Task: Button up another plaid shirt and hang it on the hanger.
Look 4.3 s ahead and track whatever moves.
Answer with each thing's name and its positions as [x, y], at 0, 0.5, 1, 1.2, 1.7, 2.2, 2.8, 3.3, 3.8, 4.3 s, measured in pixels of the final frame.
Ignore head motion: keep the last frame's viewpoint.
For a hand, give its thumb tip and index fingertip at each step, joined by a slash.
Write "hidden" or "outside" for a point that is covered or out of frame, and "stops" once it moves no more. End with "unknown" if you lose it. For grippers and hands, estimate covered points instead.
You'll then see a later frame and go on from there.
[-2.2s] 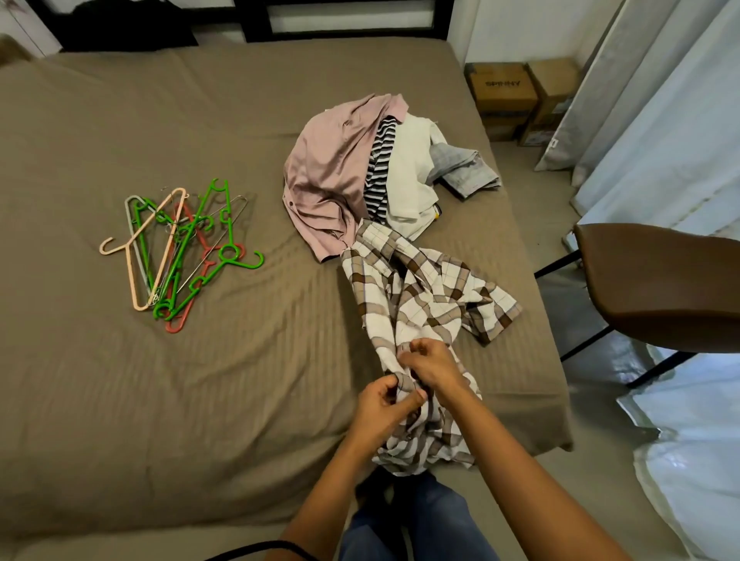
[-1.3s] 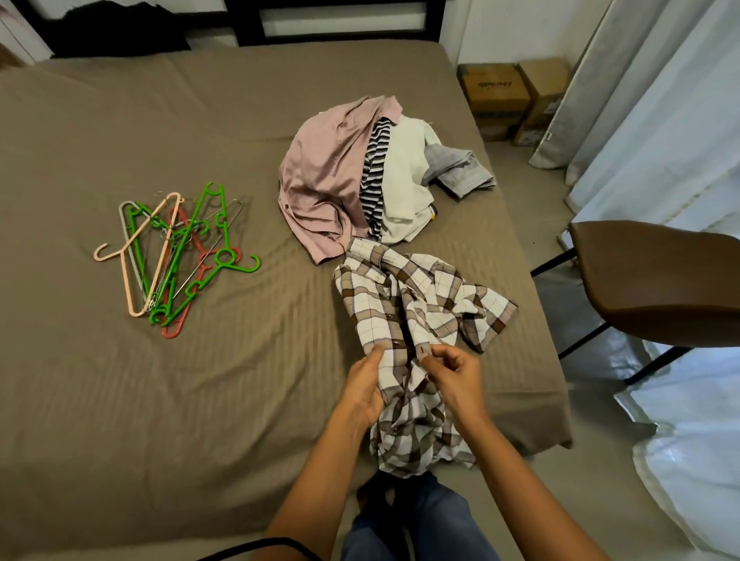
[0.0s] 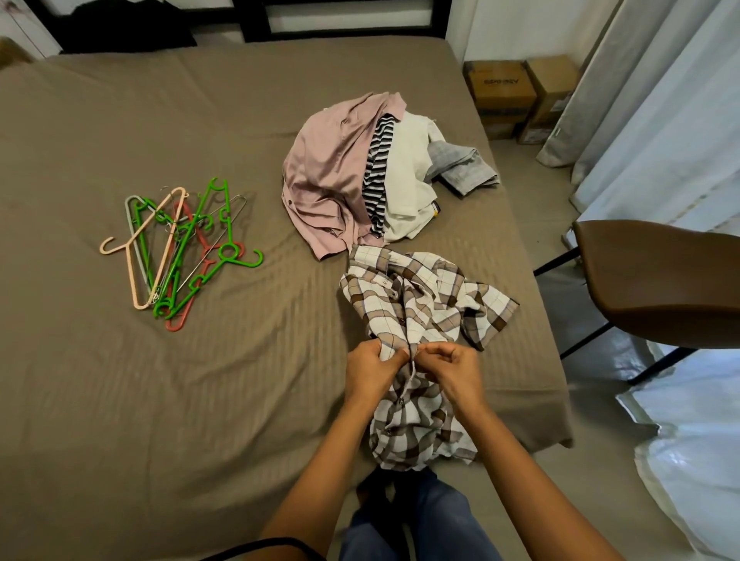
brown and white plaid shirt: [414, 341] [416, 341] [419, 335] [423, 334] [424, 333] [414, 339] [407, 342] [406, 348] stops
left hand: [411, 343]/[399, 356] [402, 351]/[405, 365] [400, 351]/[398, 355] [409, 350]/[411, 357] [416, 365]/[422, 359] [396, 338]/[398, 341] [393, 322]/[390, 328] [397, 329]/[393, 332] [394, 326]/[388, 331] [389, 320]/[382, 334]
right hand: [416, 354]/[414, 350] [410, 356]/[413, 361] [418, 358]/[422, 373] [420, 362]/[420, 364] [415, 327]/[415, 337] [412, 344]/[421, 343] [403, 327]/[408, 327] [399, 330]/[406, 323] [400, 329]/[401, 328] [390, 327]/[393, 326]

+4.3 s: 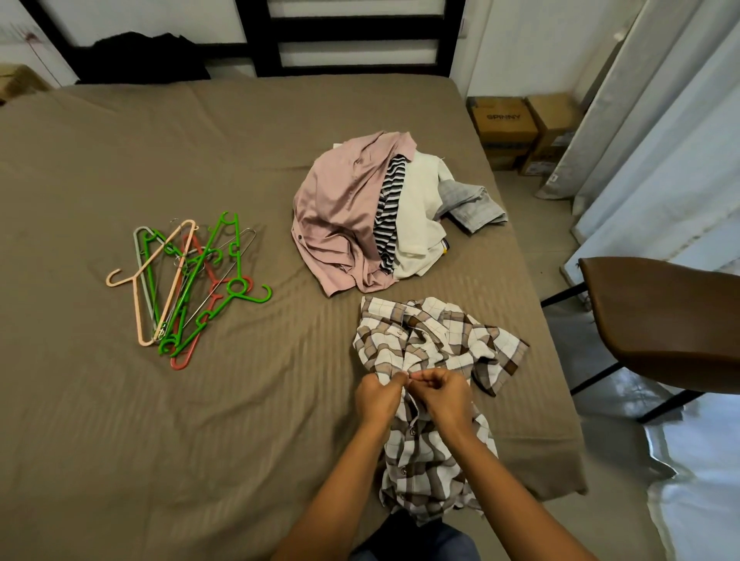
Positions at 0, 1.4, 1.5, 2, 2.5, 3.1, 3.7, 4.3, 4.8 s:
brown and white plaid shirt: [419, 405] [423, 408] [423, 404] [425, 405] [428, 404] [428, 402] [425, 404] [425, 403] [401, 378]
left hand: [404, 371]/[397, 384] [410, 371]/[407, 379] [414, 375]/[411, 377] [404, 360]/[411, 370] [406, 368]/[410, 362] [414, 351]/[404, 350] [411, 357]/[407, 365] [384, 367]/[395, 376] [349, 318]/[342, 315]
right hand: [406, 379]/[410, 378] [411, 382]/[413, 386] [413, 365]/[416, 374] [409, 371]/[410, 369] [436, 350]/[439, 349] [438, 343]/[440, 346] [416, 360]/[417, 361] [443, 409]/[443, 398] [454, 307]/[449, 295]

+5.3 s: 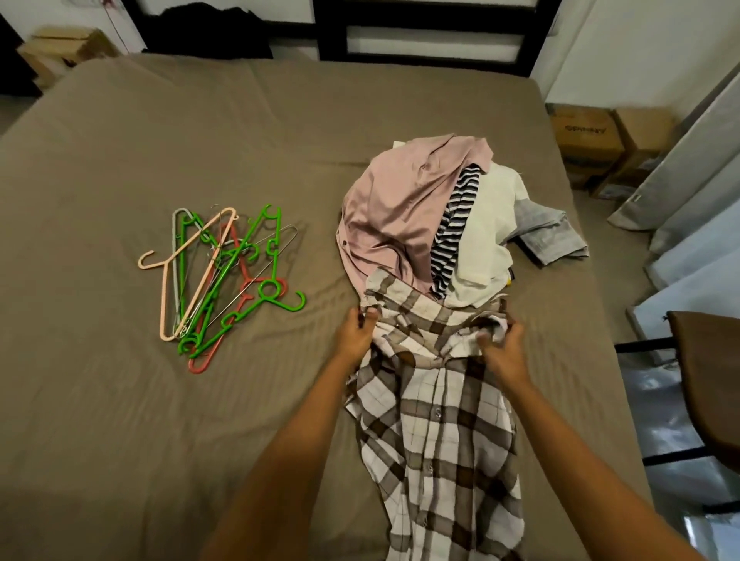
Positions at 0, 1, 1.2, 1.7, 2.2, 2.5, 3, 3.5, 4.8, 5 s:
brown and white plaid shirt: [437, 411] [422, 400] [424, 411] [430, 426] [440, 436] [440, 436] [438, 416] [437, 408] [402, 423] [404, 424]
green plastic hanger: [246, 283] [266, 266] [225, 227] [202, 182] [386, 256] [448, 280] [506, 317] [463, 339] [405, 326] [392, 332]
left hand: [373, 308]/[370, 316] [274, 318]/[276, 318] [259, 270]/[256, 263] [253, 218]/[259, 213] [419, 255]/[418, 256] [448, 280]/[448, 289] [396, 287]/[371, 294] [404, 277]/[413, 280] [389, 320]/[390, 315] [376, 331]/[383, 327]
right hand: [481, 336]/[497, 320] [408, 399]/[428, 356] [412, 382]/[430, 350] [413, 367]/[427, 338] [464, 325]/[480, 310] [509, 329]/[496, 308] [597, 350]/[575, 337] [536, 343]/[517, 343] [448, 361]/[455, 363] [476, 348]/[488, 354]

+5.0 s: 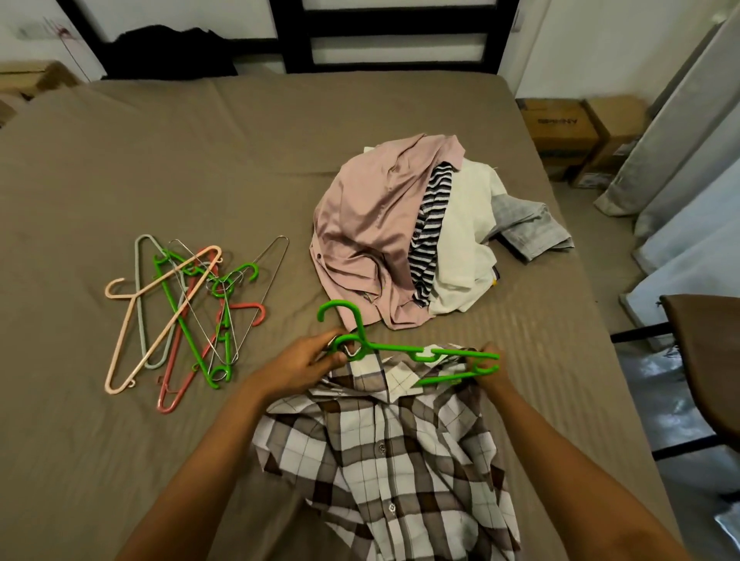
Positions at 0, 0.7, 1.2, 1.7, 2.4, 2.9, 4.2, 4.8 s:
brown and white plaid shirt: [393, 451] [405, 451] [409, 453] [411, 463] [415, 456] [427, 465] [433, 465] [455, 486]
green plastic hanger: [364, 353] [375, 347] [382, 349] [397, 344] [395, 344] [410, 336] [432, 330] [457, 331]
left hand: [349, 352]/[357, 347] [355, 346]/[361, 325] [362, 345]/[371, 331] [381, 342]/[385, 321] [333, 297]/[330, 296] [389, 340]/[398, 314] [414, 333]/[408, 291] [362, 326]/[352, 321]
right hand: [465, 357]/[478, 362] [513, 357]/[516, 360] [495, 358]/[506, 342] [479, 370]/[476, 353] [495, 358]/[502, 344] [509, 350]/[515, 339] [539, 320]/[558, 346] [602, 324]/[586, 344]

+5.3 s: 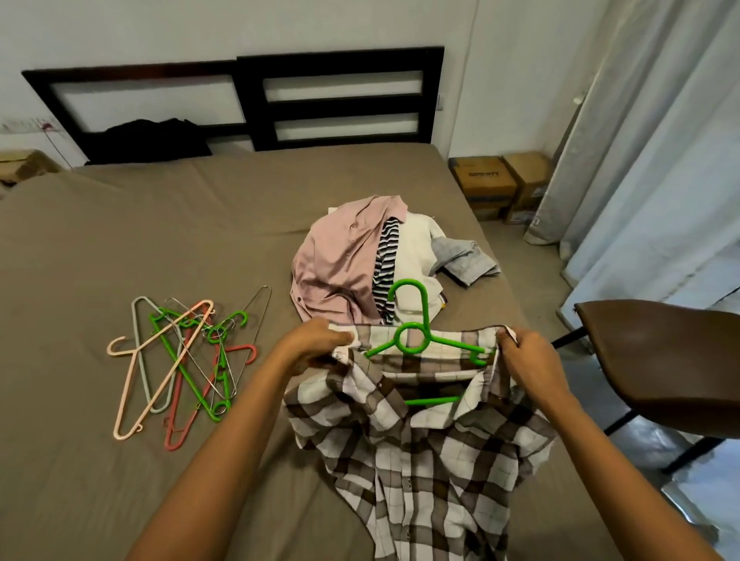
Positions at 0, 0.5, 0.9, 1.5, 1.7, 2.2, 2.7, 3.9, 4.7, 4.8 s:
brown and white plaid shirt: [421, 451] [410, 417] [406, 408] [407, 412] [408, 412] [407, 407] [405, 407] [404, 414] [407, 416] [409, 422]
green plastic hanger: [414, 352] [393, 333] stops
left hand: [351, 334]/[348, 345] [359, 324]/[359, 324] [358, 334]/[362, 330] [381, 362]/[382, 361] [393, 358]/[388, 357] [390, 358]/[389, 358] [388, 364]/[392, 360] [388, 362]/[377, 362] [351, 355]/[353, 350] [350, 354]/[346, 347]
right hand: [501, 330]/[504, 354] [450, 323]/[451, 336] [441, 341]/[459, 336] [406, 362]/[413, 373] [412, 358]/[417, 366] [404, 360]/[407, 360] [396, 366]/[399, 366] [397, 365]/[396, 365] [442, 351]/[442, 348] [444, 357]/[447, 348]

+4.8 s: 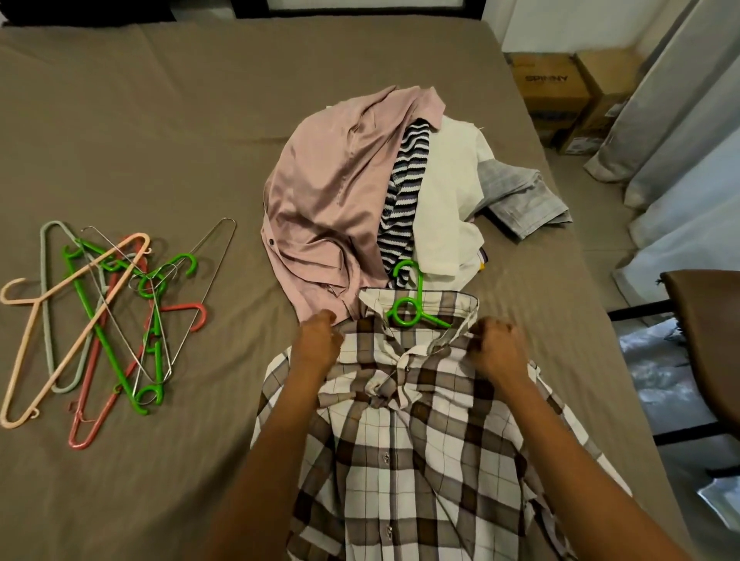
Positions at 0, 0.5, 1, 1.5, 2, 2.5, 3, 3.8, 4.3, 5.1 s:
green plastic hanger: [407, 315] [437, 283] hidden hidden hidden hidden hidden hidden hidden hidden
left hand: [336, 331]/[332, 318] [348, 301]/[345, 297] unknown
right hand: [475, 346]/[481, 331] [522, 306]/[517, 306] unknown

